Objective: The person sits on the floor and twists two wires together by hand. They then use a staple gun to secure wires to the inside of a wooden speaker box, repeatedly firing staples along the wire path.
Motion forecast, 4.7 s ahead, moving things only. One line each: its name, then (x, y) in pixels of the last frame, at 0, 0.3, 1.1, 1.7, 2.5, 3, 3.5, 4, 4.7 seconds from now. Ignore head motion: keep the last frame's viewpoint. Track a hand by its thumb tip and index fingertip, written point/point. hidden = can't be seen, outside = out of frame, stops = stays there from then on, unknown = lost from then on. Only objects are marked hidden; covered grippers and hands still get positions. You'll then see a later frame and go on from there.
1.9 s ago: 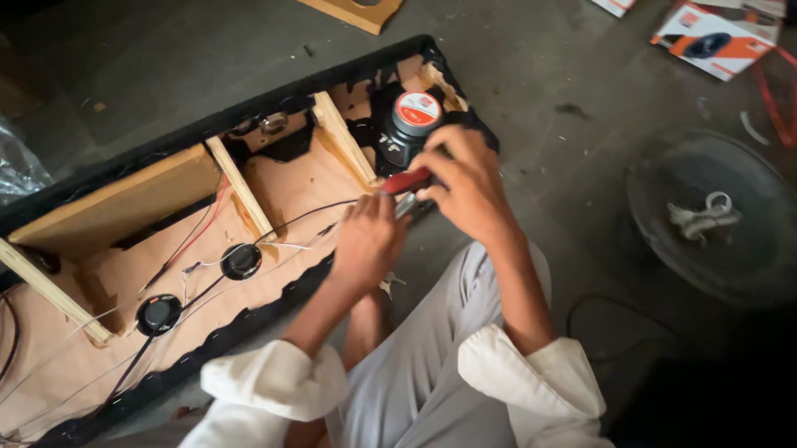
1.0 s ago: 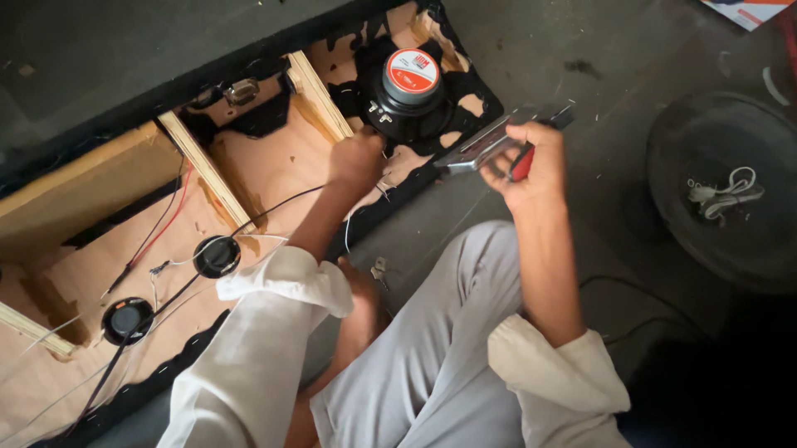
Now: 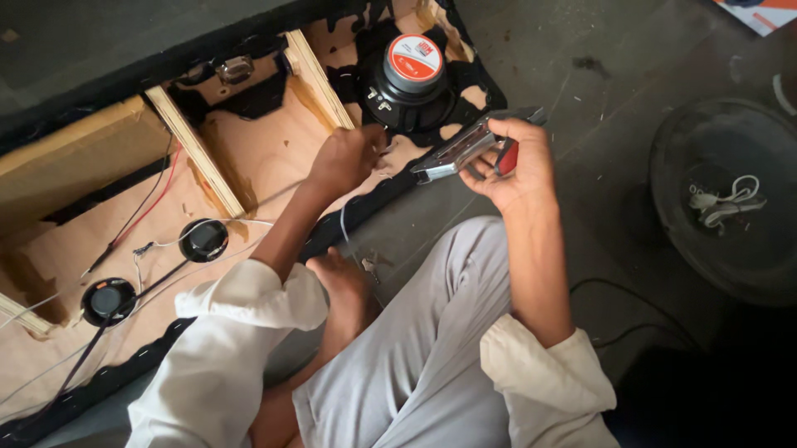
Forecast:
metal staple gun with red handle: (476, 147) (473, 145) (464, 144) (452, 130) (414, 124) (393, 133) stops
dark red-black speaker cable: (174, 270) (181, 265) (178, 263) (175, 269) (188, 263) (186, 271) stops
short white wire: (344, 224) (371, 201) (377, 226) (378, 232) (384, 226) (378, 219) stops
long thin grey wire: (52, 368) (52, 368) (52, 368) (198, 269) (184, 273) (182, 277) (180, 278) (179, 278) (173, 279)
left hand: (376, 154)/(377, 148) (386, 108)/(374, 100) (365, 139)/(355, 130) (350, 164)/(356, 150) (355, 164)/(354, 153) (355, 166)/(360, 161) (352, 163)/(355, 158) stops
right hand: (499, 120)/(495, 126) (494, 121)/(490, 126) (485, 116)/(480, 120) (472, 113)/(462, 107) (445, 165)/(411, 125) (439, 130)/(382, 129) (438, 122)/(384, 125) (417, 127)/(398, 107) (414, 123)/(408, 115)

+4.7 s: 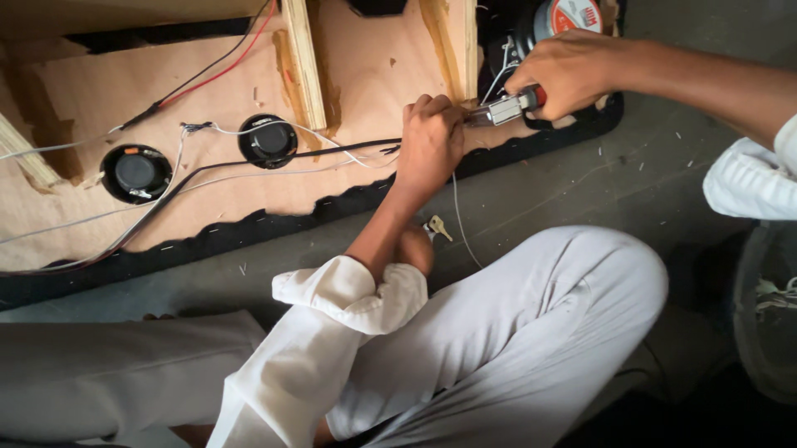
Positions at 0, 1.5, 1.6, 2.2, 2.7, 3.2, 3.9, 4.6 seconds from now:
metal staple gun with red handle: (508, 108) (582, 180) (558, 163) (496, 115) (495, 116) (498, 114) (499, 107) (505, 114)
short white wire: (456, 194) (453, 200) (452, 202) (439, 194) (440, 198) stops
long thin grey wire: (247, 175) (264, 176) (266, 177) (243, 178) stops
left hand: (457, 126)/(462, 119) (441, 142)/(440, 127) (441, 141)/(437, 129) (438, 128)/(435, 129) (438, 131)/(439, 129) stops
right hand: (542, 116)/(536, 104) (599, 211)/(611, 190) (577, 195)/(582, 165) (539, 124)/(514, 103) (522, 134)/(513, 102) (528, 130)/(514, 102) (521, 125)/(515, 95) (552, 115)/(524, 103)

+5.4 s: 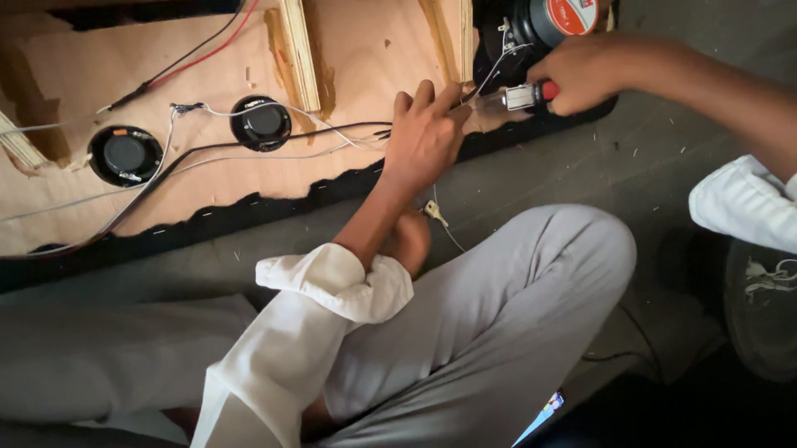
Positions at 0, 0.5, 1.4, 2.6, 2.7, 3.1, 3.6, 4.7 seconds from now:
metal staple gun with red handle: (516, 98) (517, 86) (500, 93) (452, 97) (448, 97) (454, 96) (452, 92) (512, 161)
dark red-black speaker cable: (214, 146) (216, 144) (212, 125) (224, 131) (219, 131) (225, 129) (224, 131) (230, 131)
short white wire: (435, 192) (437, 190) (438, 151) (441, 150) (438, 150) (441, 147) (440, 146) (457, 151)
long thin grey wire: (239, 158) (239, 158) (231, 139) (242, 142) (238, 144) (244, 143) (243, 144) (250, 145)
left hand: (457, 128)/(464, 113) (459, 125)/(467, 111) (401, 115)/(403, 113) (396, 112)/(397, 114) (396, 113)/(397, 113) (400, 116)/(399, 111) (400, 111)/(398, 107) (401, 121)/(403, 113)
right hand: (567, 104)/(534, 88) (569, 97)/(553, 91) (540, 121)/(525, 94) (485, 119)/(484, 95) (487, 115)/(494, 100) (489, 117)/(479, 91) (484, 115)/(481, 95) (543, 186)/(531, 151)

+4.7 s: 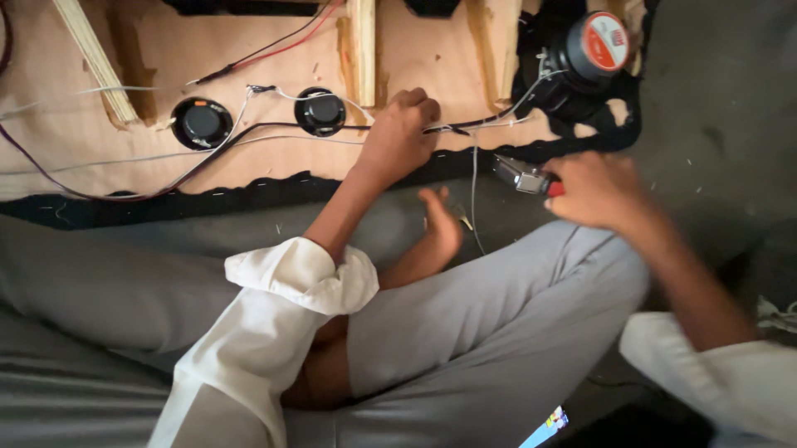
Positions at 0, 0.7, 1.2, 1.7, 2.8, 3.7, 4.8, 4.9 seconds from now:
metal staple gun with red handle: (528, 178) (527, 167) (534, 164) (540, 161) (485, 130) (467, 125) stops
dark red-black speaker cable: (274, 123) (272, 126) (276, 116) (258, 99) (281, 109) (285, 126) (284, 126) (278, 126)
long thin grey wire: (289, 137) (288, 139) (291, 129) (273, 113) (297, 123) (299, 138) (297, 139) (292, 139)
left hand: (429, 129)/(431, 122) (435, 125)/(431, 122) (430, 121)/(429, 113) (482, 149)/(467, 120) (420, 129)/(418, 129) (421, 140)/(421, 130) (413, 139)/(412, 137) (414, 137)/(412, 136)
right hand: (555, 203)/(547, 170) (551, 199)/(545, 165) (556, 199)/(556, 172) (556, 199)/(560, 173) (514, 159)/(511, 136) (506, 149)/(505, 136) (500, 143)/(496, 120) (492, 148)/(489, 120)

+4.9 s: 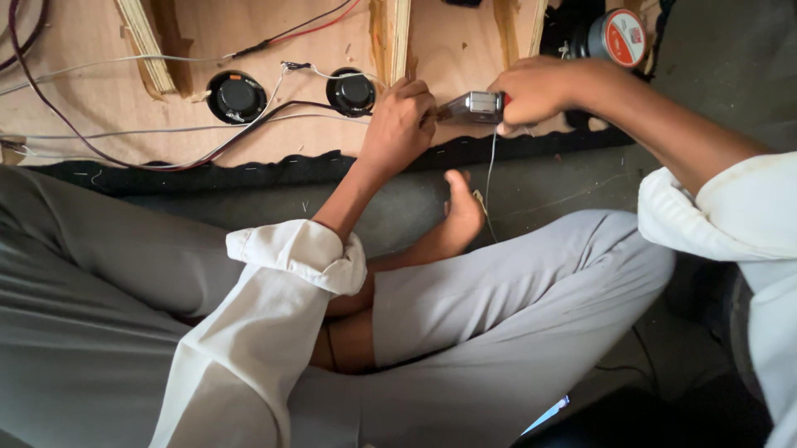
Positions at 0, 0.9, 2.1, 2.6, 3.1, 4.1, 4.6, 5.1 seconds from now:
metal staple gun with red handle: (477, 107) (475, 111) (465, 117) (459, 109) (454, 106) (485, 136) (470, 120) (431, 113)
dark red-black speaker cable: (299, 101) (294, 99) (306, 110) (300, 102) (297, 104) (243, 125) (281, 112) (282, 113)
long thin grey wire: (311, 115) (306, 112) (313, 121) (309, 113) (305, 117) (195, 116) (272, 126) (279, 124)
left hand: (431, 117)/(430, 116) (428, 114)/(428, 115) (406, 121)/(400, 114) (407, 119)/(408, 118) (403, 122)/(407, 118) (350, 85)/(359, 60) (367, 123)/(371, 122) (369, 117)/(365, 123)
right hand: (505, 133)/(503, 107) (509, 139)/(517, 124) (508, 135)/(497, 119) (491, 130)/(479, 101) (477, 133)/(483, 111) (515, 166)/(503, 122) (499, 159)/(506, 128) (467, 142)/(458, 110)

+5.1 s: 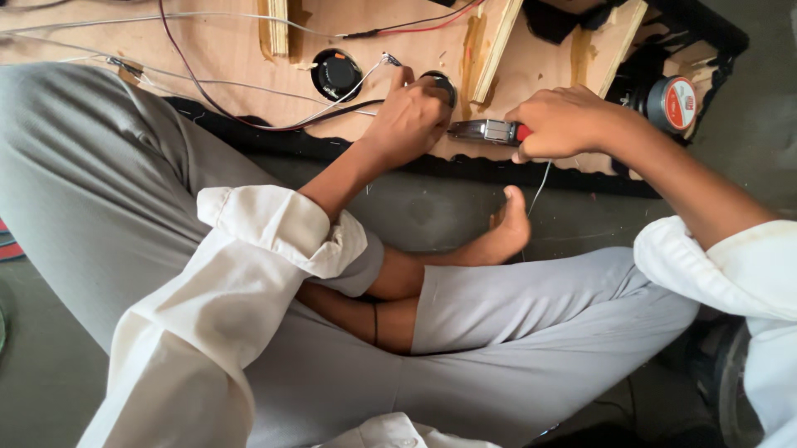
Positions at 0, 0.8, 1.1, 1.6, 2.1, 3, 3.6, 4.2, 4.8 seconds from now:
metal staple gun with red handle: (491, 131) (489, 144) (496, 145) (545, 181) (507, 204) (494, 213) (452, 225) (466, 237) (460, 214)
dark red-black speaker cable: (367, 105) (367, 106) (422, 94) stops
short white wire: (545, 174) (545, 174) (545, 174) (545, 174) (545, 174) (545, 174) (545, 174) (553, 164) (580, 148)
long thin grey wire: (364, 113) (362, 112) (425, 110) stops
left hand: (437, 124)/(433, 128) (440, 130)/(438, 129) (415, 113)/(423, 99) (394, 41)/(393, 36) (403, 60)/(401, 59) (398, 18)/outside (479, 190)/(475, 176) (491, 205)/(468, 208) (523, 119)/(522, 147)
right hand: (520, 160)/(514, 133) (499, 162)/(499, 151) (522, 173)/(521, 145) (555, 213)/(565, 181) (519, 236)/(534, 206) (515, 244)/(513, 207) (467, 256)/(476, 213) (529, 191)/(548, 173) (595, 130)/(594, 116)

